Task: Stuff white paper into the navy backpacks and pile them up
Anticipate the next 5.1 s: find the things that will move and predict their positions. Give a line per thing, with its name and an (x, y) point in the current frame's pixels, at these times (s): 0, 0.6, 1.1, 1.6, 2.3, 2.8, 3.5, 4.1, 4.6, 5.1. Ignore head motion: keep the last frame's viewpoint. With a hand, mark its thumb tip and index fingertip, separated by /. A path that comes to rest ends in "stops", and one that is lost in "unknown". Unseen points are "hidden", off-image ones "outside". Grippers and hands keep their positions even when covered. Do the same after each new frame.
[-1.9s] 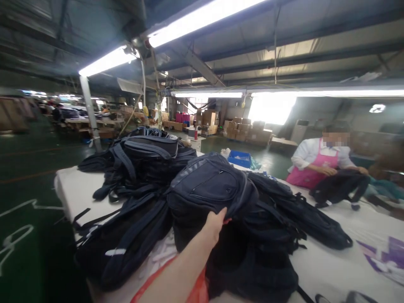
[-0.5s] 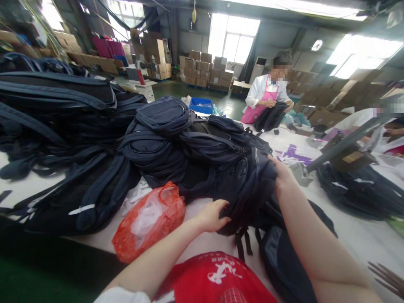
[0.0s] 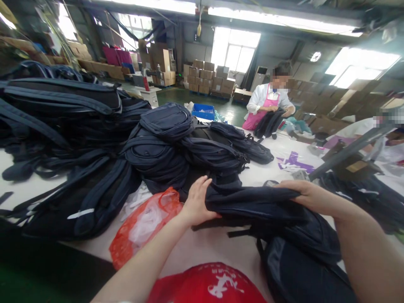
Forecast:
navy backpack: (249, 206) (254, 208) (251, 201) (246, 201) (252, 203) (236, 200) (245, 202) (227, 201) (222, 210) (228, 211)
left hand: (218, 215)/(211, 185) (227, 216)/(229, 212) (232, 219)/(230, 202) (224, 208)/(225, 209) (221, 209)/(222, 211) (206, 206)/(206, 208) (264, 223)/(253, 204) (227, 201)/(223, 192) (228, 188)/(228, 187) (228, 212)/(226, 204)
right hand: (287, 201)/(277, 188) (289, 180)/(292, 169) (257, 203)/(253, 196) (256, 199)/(254, 196) (271, 203)/(277, 192) (275, 193)/(275, 186) (261, 171)/(265, 176) (246, 187)/(246, 186) (234, 207)/(228, 208) (243, 211)/(244, 201)

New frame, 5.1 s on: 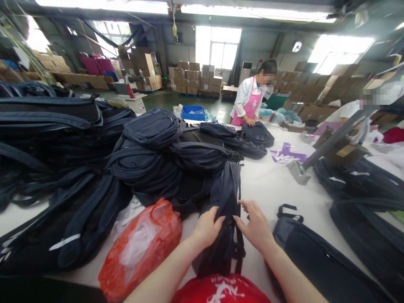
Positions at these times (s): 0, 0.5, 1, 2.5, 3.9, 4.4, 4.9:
navy backpack: (222, 217) (219, 222) (227, 212) (231, 227) (225, 228) stops
white stuffing paper: hidden hidden hidden hidden hidden (144, 238) (142, 216)
left hand: (222, 217)/(220, 209) (223, 213)/(223, 216) (214, 229)/(221, 229) (220, 224)/(220, 215) (114, 213)/(121, 212) (136, 238)/(139, 230) (138, 209)/(147, 208)
right hand: (237, 215)/(237, 204) (228, 227)/(228, 225) (225, 244)/(228, 242) (240, 232)/(233, 235) (239, 246)/(228, 233) unknown

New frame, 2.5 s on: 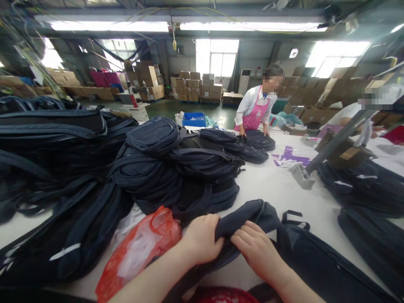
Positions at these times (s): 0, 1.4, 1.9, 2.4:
white stuffing paper: hidden hidden (143, 248) (140, 225)
left hand: (219, 233)/(219, 223) (113, 223)/(120, 222) (135, 249)/(139, 240) (136, 217)/(146, 217)
right hand: (240, 241)/(233, 245) (241, 257)/(229, 242) unknown

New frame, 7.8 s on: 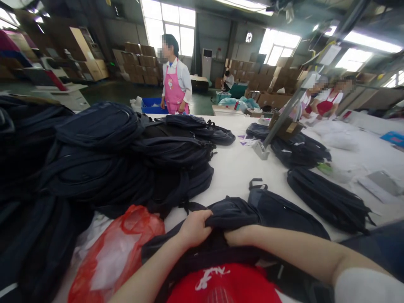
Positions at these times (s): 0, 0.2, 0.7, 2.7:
navy backpack: (211, 231) (214, 229) (219, 226) (238, 171)
left hand: (211, 224)/(213, 226) (210, 220)/(211, 222) (215, 220)/(214, 221) (226, 176)/(223, 189)

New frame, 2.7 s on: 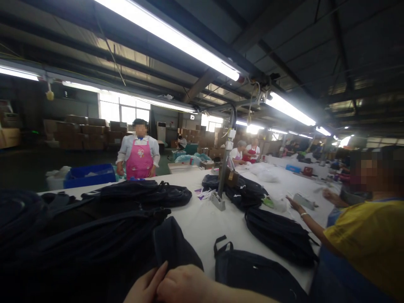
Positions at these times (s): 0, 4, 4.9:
navy backpack: (175, 251) (253, 268) (253, 268)
navy backpack: (19, 215) outside outside
right hand: outside/(162, 295) (177, 302)/(193, 250) (204, 279)/(206, 277)

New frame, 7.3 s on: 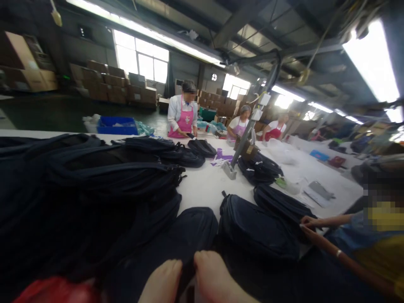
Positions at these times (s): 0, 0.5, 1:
navy backpack: (174, 248) (164, 268) (147, 279)
left hand: (174, 270)/(181, 272) (147, 266)/(147, 276) (110, 298)/(117, 302)
right hand: (200, 267)/(196, 267) (211, 204)/(210, 206) (199, 217)/(192, 219)

